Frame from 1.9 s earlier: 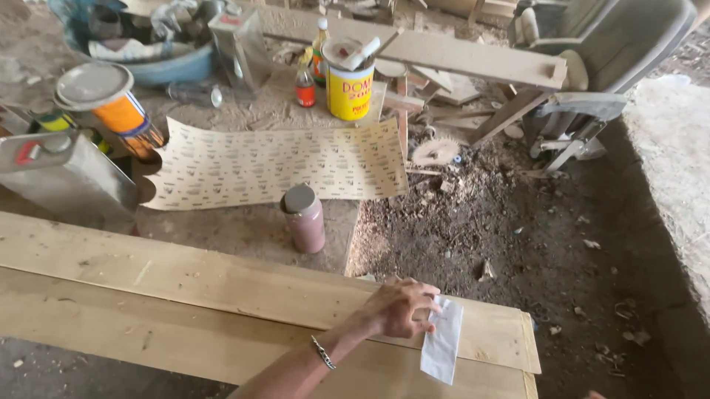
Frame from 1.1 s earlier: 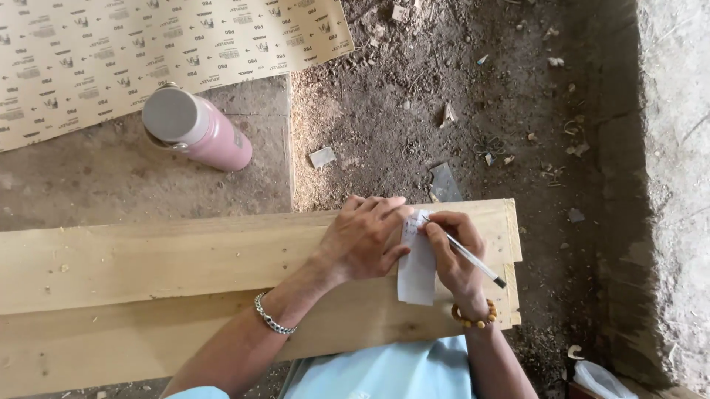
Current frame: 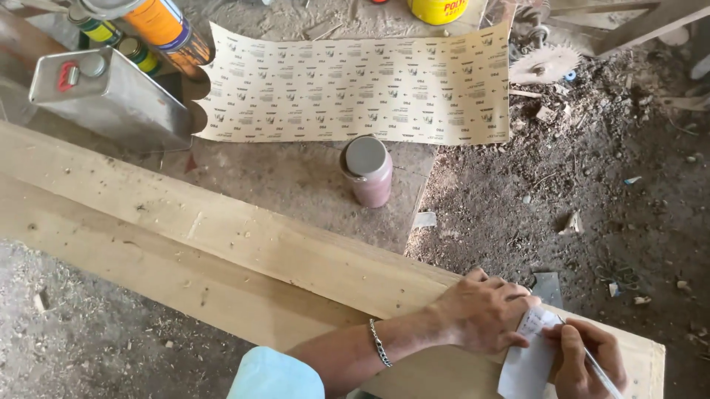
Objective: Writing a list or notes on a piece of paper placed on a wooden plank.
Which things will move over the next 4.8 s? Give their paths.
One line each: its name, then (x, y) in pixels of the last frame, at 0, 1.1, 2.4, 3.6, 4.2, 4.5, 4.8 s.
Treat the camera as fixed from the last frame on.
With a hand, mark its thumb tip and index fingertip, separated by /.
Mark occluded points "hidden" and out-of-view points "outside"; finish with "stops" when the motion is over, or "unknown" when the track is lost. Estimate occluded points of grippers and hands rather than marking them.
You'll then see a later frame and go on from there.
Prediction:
clear ballpoint pen with black end: (593, 365) (616, 382) (606, 379) (582, 376) stops
left hand: (531, 346)/(531, 299) (538, 346)/(547, 302) (537, 347)/(549, 310) (530, 346)/(541, 302) stops
right hand: (572, 329)/(571, 327) (584, 333)/(581, 326) (577, 332)/(578, 322) (540, 336)/(544, 334) stops

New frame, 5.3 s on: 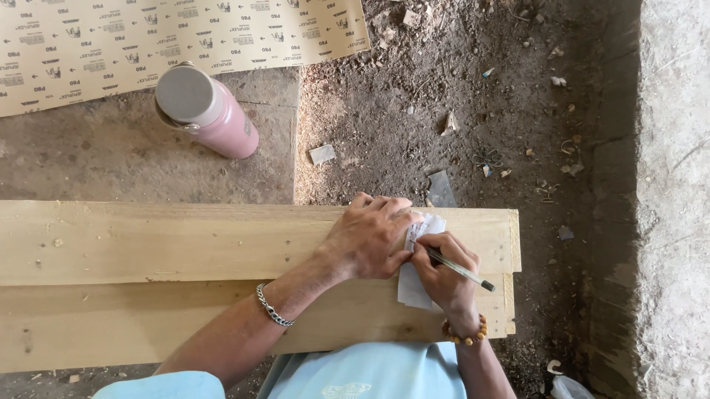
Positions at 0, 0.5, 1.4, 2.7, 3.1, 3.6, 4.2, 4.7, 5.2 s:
clear ballpoint pen with black end: (454, 266) (459, 267) (465, 265) (464, 267) (462, 266) (461, 266) (465, 268) (463, 267) (473, 264)
right hand: (419, 243)/(421, 239) (423, 243)/(426, 241) (427, 245)/(430, 244) (427, 245)/(430, 244) (426, 244)/(428, 244) (429, 245)/(429, 245) (430, 244)/(431, 245) (429, 244)/(430, 244) (437, 243)/(439, 242)

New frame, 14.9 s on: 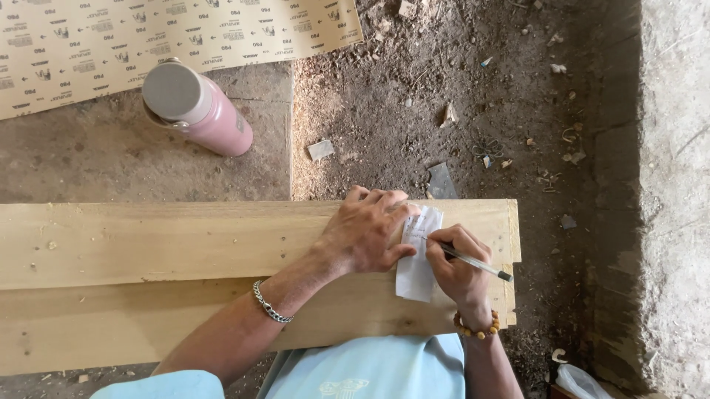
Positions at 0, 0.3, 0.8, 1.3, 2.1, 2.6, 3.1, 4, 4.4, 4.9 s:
clear ballpoint pen with black end: (467, 258) (472, 259) (472, 260) (468, 258) (482, 259) (484, 262) (493, 264) stops
left hand: (419, 255)/(414, 207) (418, 254)/(415, 207) (419, 254)/(414, 206) (418, 254)/(413, 206) (418, 254)/(413, 207) (418, 257)/(412, 198) (425, 255)/(414, 200) (411, 234)/(411, 227) (412, 237)/(411, 224) (416, 249)/(408, 216)
right hand: (435, 239)/(434, 240) (438, 238)/(437, 239) (437, 239)/(438, 239) (436, 238)/(437, 239) (449, 234)/(448, 236) (457, 225)/(455, 216) (471, 224)/(468, 215) (469, 225)/(467, 215) (467, 225)/(466, 214) (469, 224)/(465, 209)

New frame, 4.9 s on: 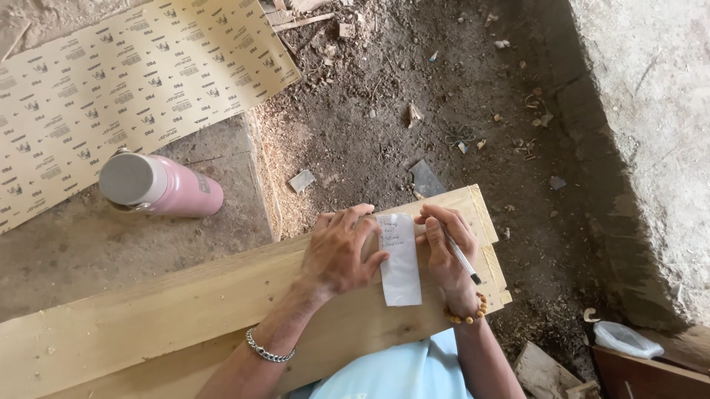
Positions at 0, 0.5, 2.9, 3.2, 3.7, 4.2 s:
clear ballpoint pen with black end: (459, 254) (457, 250) (510, 240) (476, 251) (457, 254) (455, 251)
rectangular metal acrylic thinner can: hidden hidden outside (50, 266) (63, 245) (63, 225)
left hand: (388, 255)/(374, 225) (386, 249)/(372, 218) outside/(9, 216) (13, 244)/(94, 256) (70, 246)/outside (58, 244)/outside
right hand: (430, 219)/(424, 206) (436, 215)/(433, 202) (522, 200)/(511, 204) (469, 220)/(455, 217) (452, 221)/(439, 219) (453, 220)/(440, 220)

